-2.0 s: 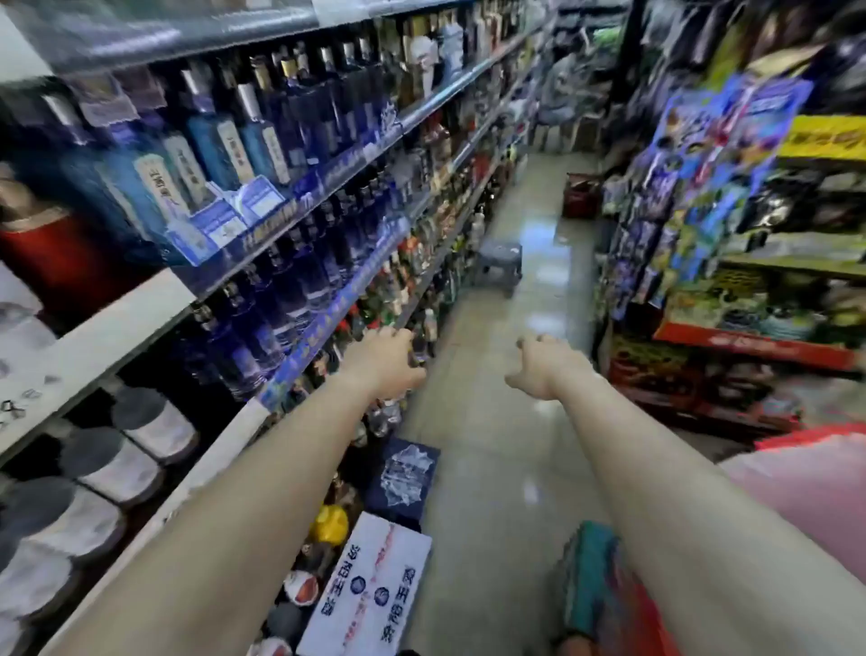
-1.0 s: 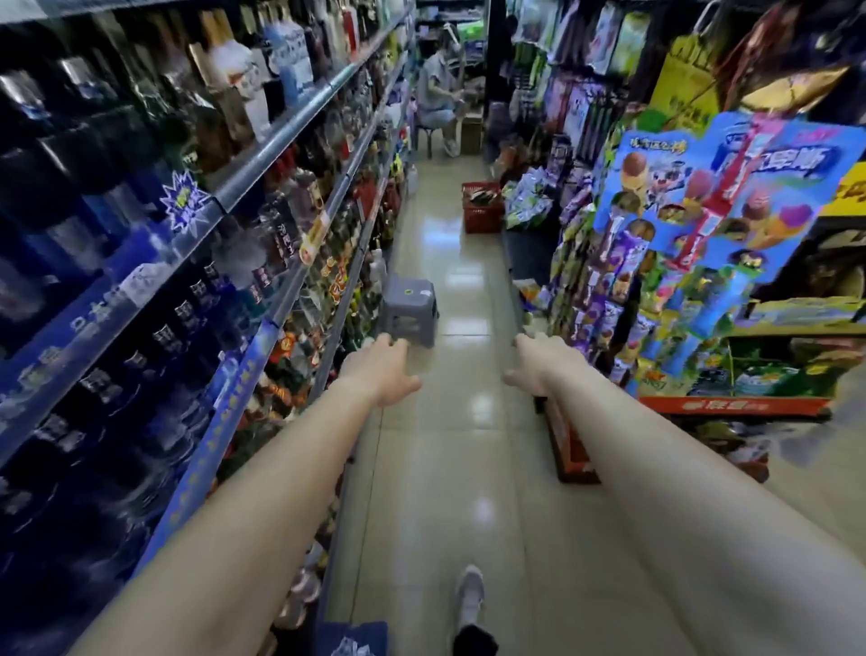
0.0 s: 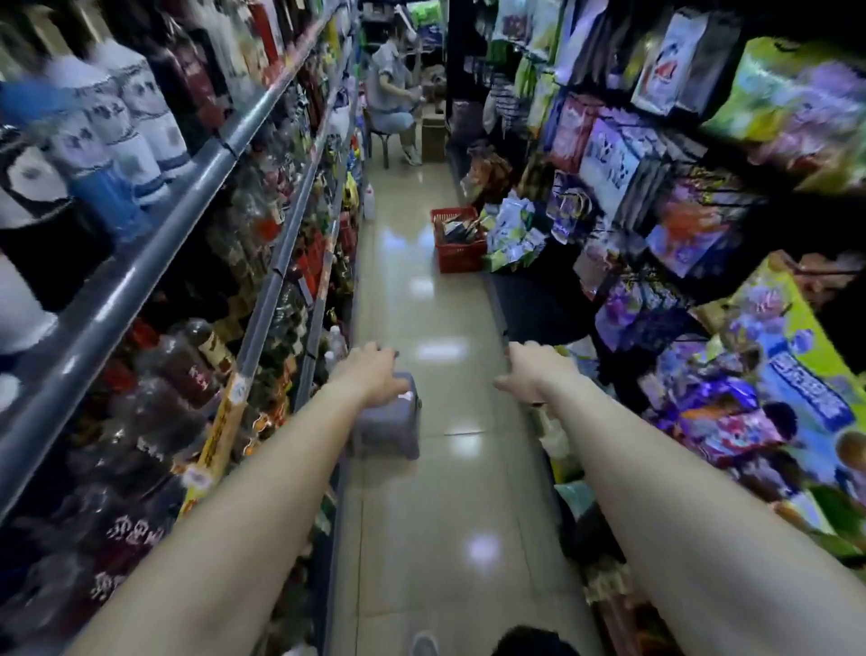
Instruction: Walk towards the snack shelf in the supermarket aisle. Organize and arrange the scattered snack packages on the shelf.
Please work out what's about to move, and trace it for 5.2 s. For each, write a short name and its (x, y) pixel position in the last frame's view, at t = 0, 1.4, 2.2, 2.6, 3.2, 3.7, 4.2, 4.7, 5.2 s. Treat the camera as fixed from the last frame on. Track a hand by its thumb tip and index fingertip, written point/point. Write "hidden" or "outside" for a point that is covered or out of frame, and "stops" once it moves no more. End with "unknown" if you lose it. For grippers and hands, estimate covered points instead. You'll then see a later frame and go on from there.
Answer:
left hand: (408, 380)/(394, 353) (464, 169)/(457, 165) (513, 149)/(511, 148) (539, 164)/(548, 165) (555, 232)/(571, 237) (553, 372)/(568, 371) (524, 389)/(539, 387) (557, 399)/(576, 398) (614, 455)/(640, 452)
right hand: (497, 382)/(511, 360) (509, 173)/(517, 173) (540, 158)/(549, 163) (560, 169)/(573, 176) (575, 246)/(592, 263) (565, 392)/(573, 403) (534, 418)/(542, 430) (563, 430)/(580, 444) (598, 467)/(614, 477)

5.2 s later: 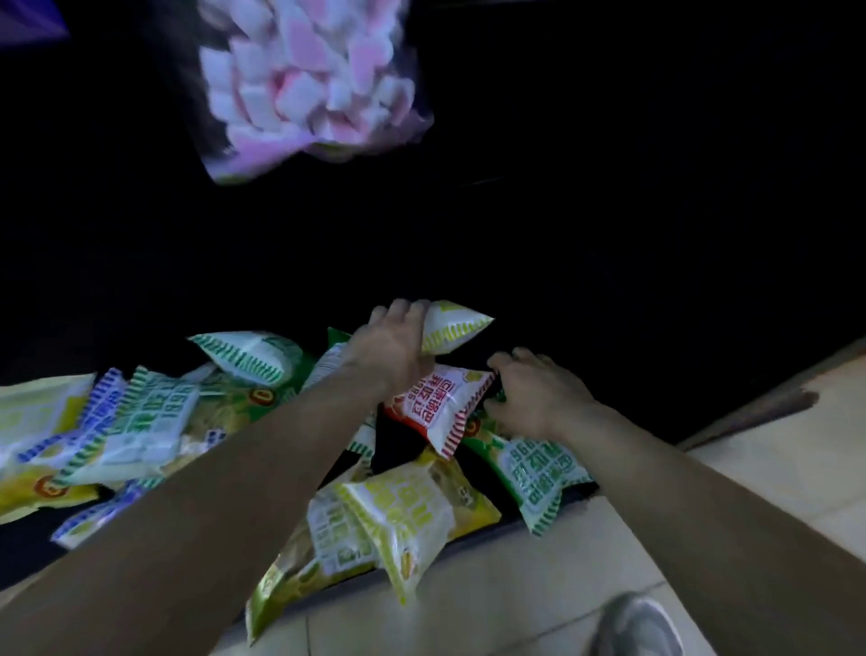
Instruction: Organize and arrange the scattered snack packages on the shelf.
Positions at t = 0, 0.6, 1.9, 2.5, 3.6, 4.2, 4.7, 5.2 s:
yellow and white snack bag: (447, 327) (420, 294) (482, 297) (463, 293) stops
red and white snack bag: (438, 403) (438, 403) (438, 403) (424, 402) (423, 362) (418, 361) (421, 382) (474, 302)
left hand: (432, 356)/(423, 295) (405, 299)/(397, 274) (481, 297)/(471, 262) (368, 361)/(359, 320) (387, 392)/(408, 356) (388, 372)/(359, 307) (401, 400)/(396, 339) (459, 313)/(436, 267)
right hand: (481, 400)/(491, 364) (484, 365)/(497, 330) (483, 386)/(493, 372) (464, 417)/(448, 370) (400, 394)/(438, 330) (443, 336)/(439, 312) (443, 354)/(431, 333) (516, 411)/(521, 386)

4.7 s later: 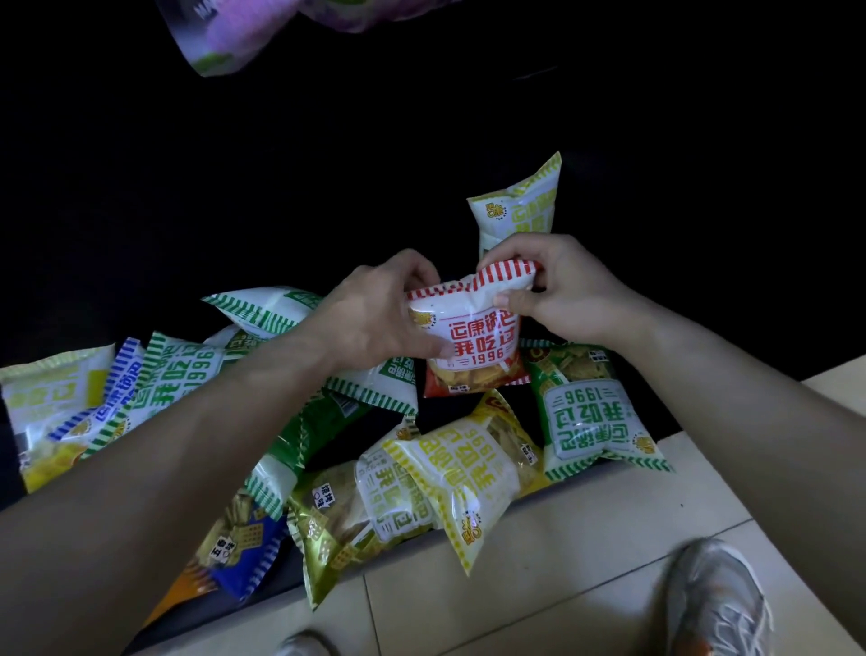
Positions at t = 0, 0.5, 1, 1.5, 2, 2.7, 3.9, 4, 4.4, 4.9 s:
red and white snack bag: (474, 329) (526, 228) (552, 271) (550, 260) stops
green and white snack bag: (590, 413) (590, 413) (592, 406) (593, 408) (558, 383) (493, 353) (529, 349) (535, 316) (570, 332) (597, 333)
left hand: (449, 352)/(437, 282) (509, 245)/(477, 192) (545, 279)/(520, 220) (467, 359)/(446, 300) (474, 369)/(452, 313) (483, 365)/(467, 293) (508, 341)/(488, 282) (514, 314)/(487, 263) (557, 329)/(536, 277) (587, 323)/(543, 256)
right hand: (493, 295)/(479, 271) (576, 356)/(579, 328) (575, 394)/(585, 348) (592, 436)/(625, 399) (567, 419)/(592, 364) (501, 334)/(508, 309) (579, 304)/(584, 281) (606, 336)/(605, 321) (597, 426)/(592, 410) (588, 426)/(587, 413)

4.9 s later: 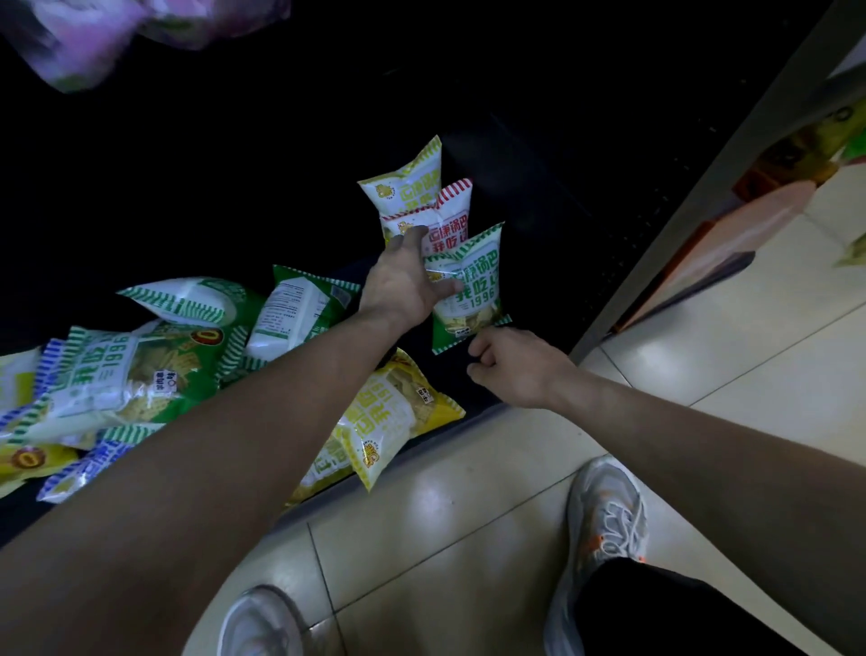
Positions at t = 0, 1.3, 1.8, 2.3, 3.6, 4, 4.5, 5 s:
yellow and white snack bag: (390, 414) (365, 426) (381, 396) (360, 363) (476, 340) (502, 339) (503, 343) (484, 352)
left hand: (462, 281)/(425, 229) (233, 459)/(227, 383) (235, 464)/(236, 395) (237, 436)/(221, 354) (474, 348)/(454, 285) (490, 343)/(477, 300) (491, 335)/(467, 266) (180, 476)/(160, 381)
right hand: (468, 365)/(472, 357) (369, 465)/(339, 372) (341, 417)/(362, 344) (308, 353)/(373, 255) (559, 383)/(564, 366) (569, 414)/(568, 395) (548, 405)/(555, 377) (395, 425)/(398, 358)

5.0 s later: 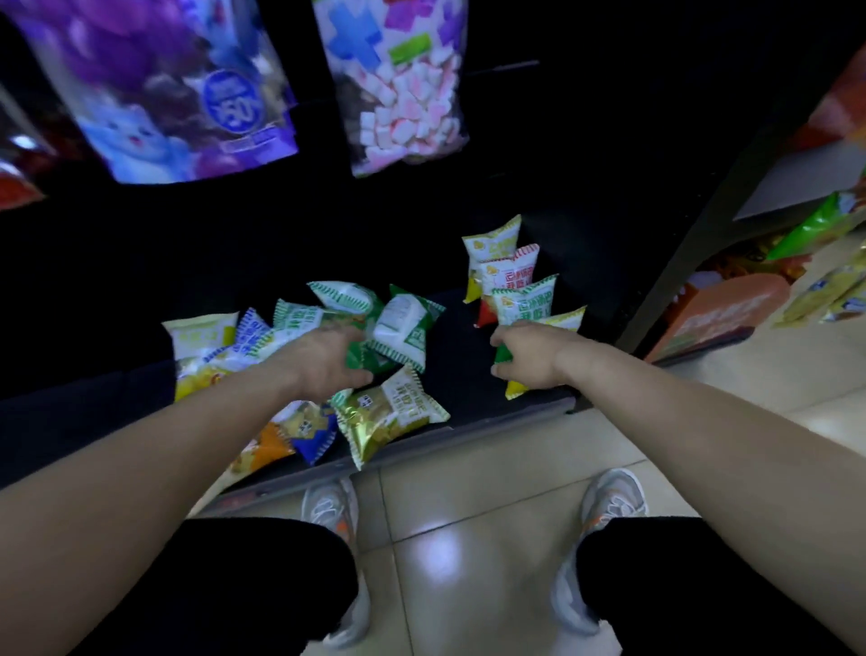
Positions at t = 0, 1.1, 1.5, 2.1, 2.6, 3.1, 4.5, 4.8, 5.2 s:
gold and white snack bag: (387, 413) (405, 403) (440, 365) (467, 368) (433, 300) (431, 241) (439, 269) (433, 262) (433, 262)
left hand: (370, 374)/(360, 325) (348, 390)/(350, 361) (354, 381)/(355, 347) (454, 363)/(445, 316) (437, 301)/(401, 254) (432, 248)/(406, 220) (433, 268)/(408, 241) (413, 271)/(399, 248) (393, 288)/(382, 264)
right hand: (490, 366)/(491, 336) (383, 404)/(423, 378) (436, 373)/(448, 338) (469, 376)/(458, 318) (503, 313)/(515, 271) (486, 287)/(494, 257) (466, 297)/(471, 279) (445, 308)/(446, 294) (402, 376)/(406, 323)

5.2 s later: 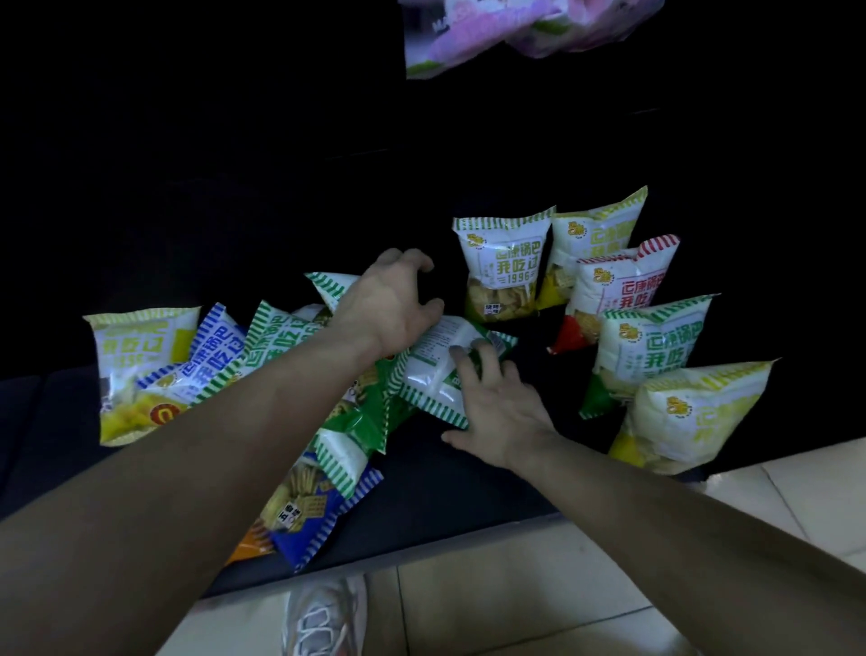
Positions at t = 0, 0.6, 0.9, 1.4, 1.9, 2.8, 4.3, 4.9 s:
green and white snack bag: (444, 368) (486, 356) (572, 419) (676, 577) (540, 388) (540, 324) (497, 329) (497, 329)
green and white snack bag: (277, 345) (277, 345) (277, 345) (277, 345) (277, 345) (277, 345) (280, 370) (263, 390)
left hand: (442, 296)/(425, 252) (396, 284)/(381, 232) (422, 369)/(396, 271) (585, 458)/(557, 280) (515, 366)/(483, 285) (518, 313)/(501, 271) (190, 432)/(156, 352) (210, 423)/(177, 342)
right hand: (445, 434)/(454, 348) (515, 316)/(517, 285) (594, 338)/(592, 289) (645, 384)/(618, 343) (708, 370)/(696, 326) (635, 372)/(629, 340) (339, 385)/(354, 338) (282, 464)/(347, 367)

